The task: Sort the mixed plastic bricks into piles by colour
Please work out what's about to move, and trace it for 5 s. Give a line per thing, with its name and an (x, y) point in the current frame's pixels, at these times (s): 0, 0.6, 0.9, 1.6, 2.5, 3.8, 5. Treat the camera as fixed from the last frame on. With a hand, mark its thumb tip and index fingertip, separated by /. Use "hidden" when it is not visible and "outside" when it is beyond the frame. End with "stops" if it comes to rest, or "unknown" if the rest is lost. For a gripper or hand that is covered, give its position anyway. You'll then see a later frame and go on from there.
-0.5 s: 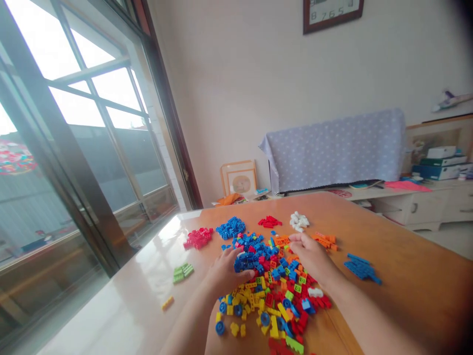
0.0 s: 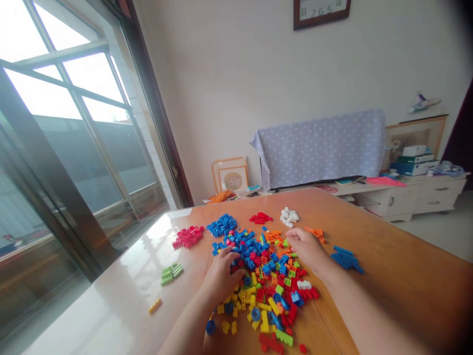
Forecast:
left hand: (242, 271)/(241, 258) (240, 266)/(242, 255) (239, 265)/(242, 255) (238, 263)/(243, 257) (239, 263)/(245, 257) (238, 260)/(242, 257) (235, 260)/(239, 256)
right hand: (288, 239)/(285, 236) (266, 257)/(260, 253) (283, 246)/(276, 245) (282, 252)/(281, 252) (283, 254)/(285, 259) (311, 234)/(310, 232) unknown

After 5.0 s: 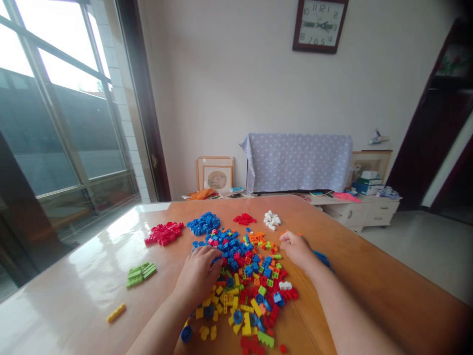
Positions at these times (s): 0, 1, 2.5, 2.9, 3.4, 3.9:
left hand: (221, 260)/(224, 256) (223, 263)/(229, 261) (196, 227)/(193, 225) (197, 225)/(196, 223) (201, 226)/(201, 224) (231, 264)/(229, 247)

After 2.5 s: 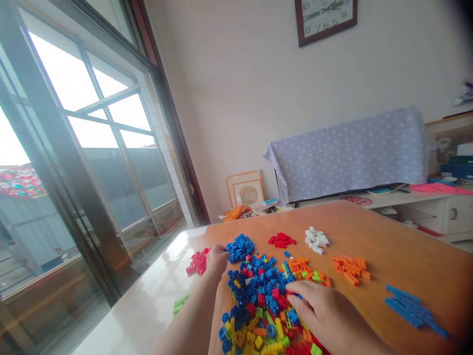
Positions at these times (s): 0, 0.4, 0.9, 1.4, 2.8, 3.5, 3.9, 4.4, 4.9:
small blue brick: hidden hidden hidden hidden hidden hidden hidden (225, 273) (227, 255)
left hand: (229, 254)/(226, 251) (230, 252)/(229, 248) (233, 254)/(233, 251) (268, 306)/(264, 281) (236, 294)/(241, 285) (256, 311)/(259, 303) (248, 306)/(251, 297) (228, 276)/(227, 275) (229, 260)/(227, 256)
right hand: (294, 298)/(286, 296) (294, 297)/(287, 301) (303, 288)/(293, 284) (309, 286)/(302, 291) (310, 311)/(306, 315) (301, 320)/(298, 321) (303, 323)/(295, 315) (301, 312)/(299, 312) (301, 306)/(298, 311)

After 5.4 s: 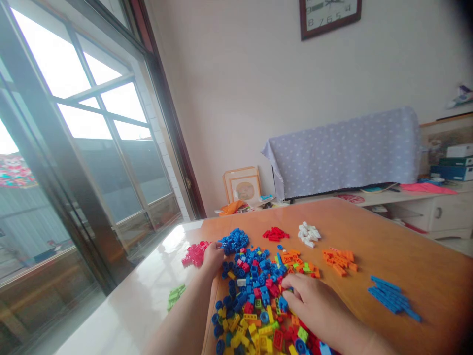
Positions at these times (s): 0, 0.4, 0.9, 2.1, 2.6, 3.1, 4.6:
left hand: (227, 249)/(223, 246) (228, 253)/(226, 251) (240, 282)/(239, 278) (244, 288)/(247, 288) (243, 287)/(247, 286) (243, 287)/(246, 286) (254, 302)/(259, 298)
right hand: (290, 292)/(287, 296) (299, 286)/(291, 286) (308, 285)/(305, 287) (336, 276)/(336, 281) (338, 265)/(334, 264) (327, 279)/(326, 286) (323, 274)/(318, 274)

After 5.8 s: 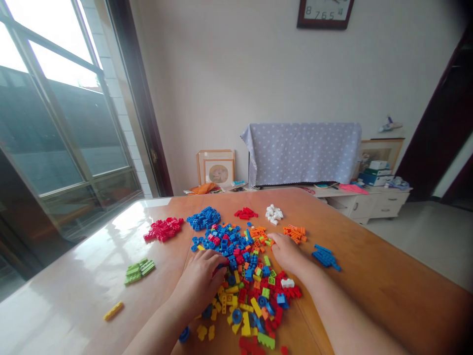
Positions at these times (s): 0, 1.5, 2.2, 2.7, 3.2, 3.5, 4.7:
right hand: (273, 246)/(265, 237) (273, 258)/(272, 257) (292, 240)/(292, 239) (289, 241)/(287, 241) (284, 240)/(281, 237) (276, 243)/(274, 241) (261, 248)/(258, 253)

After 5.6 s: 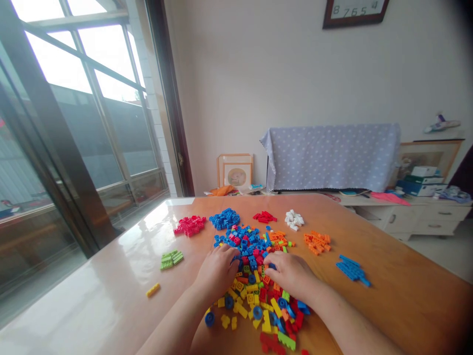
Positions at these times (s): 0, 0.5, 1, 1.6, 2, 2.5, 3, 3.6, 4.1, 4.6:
small orange brick: hidden (260, 263) (257, 265) (257, 267) (258, 268) (260, 268) (262, 268) (259, 264) (270, 254) hidden
left hand: (238, 261)/(242, 258) (250, 265)/(255, 259) (255, 271)/(256, 269) (256, 273)/(257, 271) (258, 274)/(259, 274) (258, 276)/(260, 276) (259, 274)/(260, 271) (257, 271)/(258, 270) (256, 266)/(257, 266) (251, 261)/(253, 265)
right hand: (270, 270)/(266, 267) (263, 265)/(260, 262) (261, 270)/(260, 266) (261, 271)/(259, 268) (263, 273)/(259, 269) (265, 271)/(261, 269) (266, 267)/(262, 268) (262, 269)/(260, 265) (275, 256)/(272, 254) (316, 245)/(314, 245)

